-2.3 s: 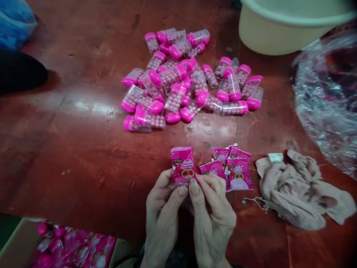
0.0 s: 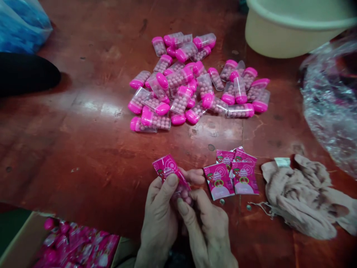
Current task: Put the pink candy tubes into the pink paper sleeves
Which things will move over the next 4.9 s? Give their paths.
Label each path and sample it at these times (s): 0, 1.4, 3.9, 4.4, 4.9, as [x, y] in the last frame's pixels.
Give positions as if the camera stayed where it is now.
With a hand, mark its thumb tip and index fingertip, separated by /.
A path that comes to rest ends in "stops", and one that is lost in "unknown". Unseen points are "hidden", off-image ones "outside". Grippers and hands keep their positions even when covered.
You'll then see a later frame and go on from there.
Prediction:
pink printed sleeve: [170, 173] [178, 204] hidden hidden hidden
pink candy tube: [180, 189] [181, 209] hidden hidden hidden
left hand: [178, 176]/[189, 179] [179, 200]/[170, 184] unknown
right hand: [184, 206]/[178, 200] [181, 220]/[183, 222] [222, 183]/[222, 178] [291, 211]/[299, 198] [252, 183]/[258, 177]

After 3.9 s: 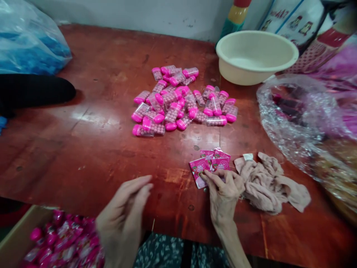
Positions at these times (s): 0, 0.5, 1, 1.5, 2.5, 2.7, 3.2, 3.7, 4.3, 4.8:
pink printed sleeve: [221, 165] [221, 165] [223, 167] [222, 173] [203, 172] [198, 171] [186, 168] [181, 169] [175, 173] [136, 149]
right hand: [204, 174]/[204, 171] [249, 187]/[257, 180] [225, 171]/[230, 168] [223, 176]/[222, 177] [206, 180]/[203, 190] [203, 178]/[202, 194] [199, 174]/[195, 184] [192, 176]/[187, 179] [188, 173]/[183, 184] [159, 118]/[169, 107]

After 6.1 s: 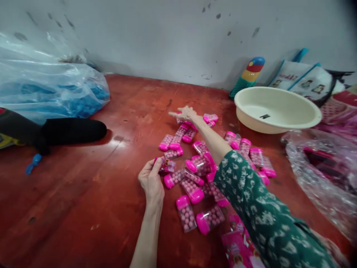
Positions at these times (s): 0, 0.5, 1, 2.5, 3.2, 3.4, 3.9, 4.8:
pink printed sleeve: [165, 165] [171, 165] [167, 164] [173, 225] [192, 246] [196, 251] [195, 240] [209, 225]
pink candy tube: hidden hidden hidden [205, 241] [218, 267] outside [226, 264] [230, 263]
pile of pink candy tubes: [206, 164] [206, 167] [208, 170] [218, 171] stops
left hand: [162, 159]/[160, 159] [166, 159]/[162, 158] [162, 159]/[160, 159] [159, 222]/[159, 221] [182, 230]/[178, 225] [188, 233]/[186, 229] [203, 235]/[192, 214] [219, 241]/[221, 236]

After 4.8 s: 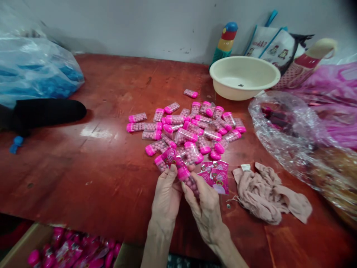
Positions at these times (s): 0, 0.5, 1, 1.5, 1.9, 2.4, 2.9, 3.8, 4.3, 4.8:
pink printed sleeve: [173, 159] [177, 160] [180, 165] [182, 162] [187, 161] [197, 162] [217, 166] [217, 167] [217, 166] [213, 164]
pink candy tube: [188, 179] [194, 184] [196, 187] [196, 181] [196, 178] [197, 182] [203, 180] [204, 180] [206, 177] [204, 173]
left hand: [178, 165]/[183, 166] [183, 169]/[189, 168] [183, 177]/[194, 176] [194, 173]/[196, 169] [192, 172]/[197, 170] [196, 177]/[201, 173] [207, 183]/[210, 182] [210, 183]/[208, 186] [209, 180]/[204, 168] [207, 177]/[203, 169]
right hand: [188, 186]/[186, 175] [190, 186]/[187, 178] [191, 190]/[187, 191] [193, 185]/[189, 190] [197, 183]/[194, 194] [212, 179]/[206, 176] [209, 175]/[207, 175] [203, 176]/[202, 177] [207, 174]/[204, 183] [208, 177]/[206, 185]

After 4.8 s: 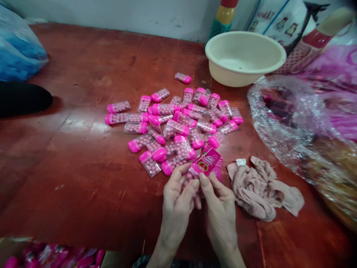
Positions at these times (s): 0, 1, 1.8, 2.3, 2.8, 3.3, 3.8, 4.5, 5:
pink printed sleeve: [206, 163] [189, 165] [191, 172] [146, 191] hidden hidden hidden hidden hidden
pink candy tube: [195, 174] [190, 175] [193, 179] [151, 198] hidden hidden hidden hidden hidden
pink printed sleeve: hidden hidden hidden [196, 183] [196, 183] [196, 183] [195, 181] [189, 193] [177, 190]
left hand: [197, 179]/[194, 169] [188, 172]/[190, 168] [191, 175]/[195, 178] [141, 192]/[149, 187] [113, 225]/[115, 213] [252, 207]/[259, 196] [169, 191]/[176, 191] [188, 193]/[189, 192] [177, 189]/[174, 190]
right hand: [200, 179]/[197, 187] [192, 189]/[203, 168] [191, 187]/[188, 193] [172, 208]/[171, 208] [246, 201]/[244, 191] [267, 201]/[260, 194] [196, 190]/[196, 184] [192, 203]/[192, 201] [186, 198]/[184, 197]

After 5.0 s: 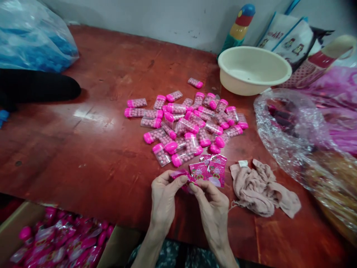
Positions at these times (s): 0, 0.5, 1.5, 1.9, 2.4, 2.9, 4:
pink printed sleeve: [184, 179] [184, 178] [184, 182] [185, 181] [186, 182] [188, 181] [152, 174]
pink candy tube: [183, 156] [183, 156] [183, 156] [183, 156] [183, 156] [183, 156] [181, 168]
left hand: [187, 176]/[184, 177] [183, 177]/[180, 174] [181, 186]/[174, 175] [187, 193]/[179, 171] [180, 180]/[174, 171] [182, 183]/[178, 176] [146, 173]/[145, 168]
right hand: [194, 185]/[191, 185] [195, 183]/[189, 181] [195, 182]/[189, 177] [196, 181]/[190, 177] [197, 180]/[193, 185] [199, 179]/[196, 193] [178, 170]/[184, 167]

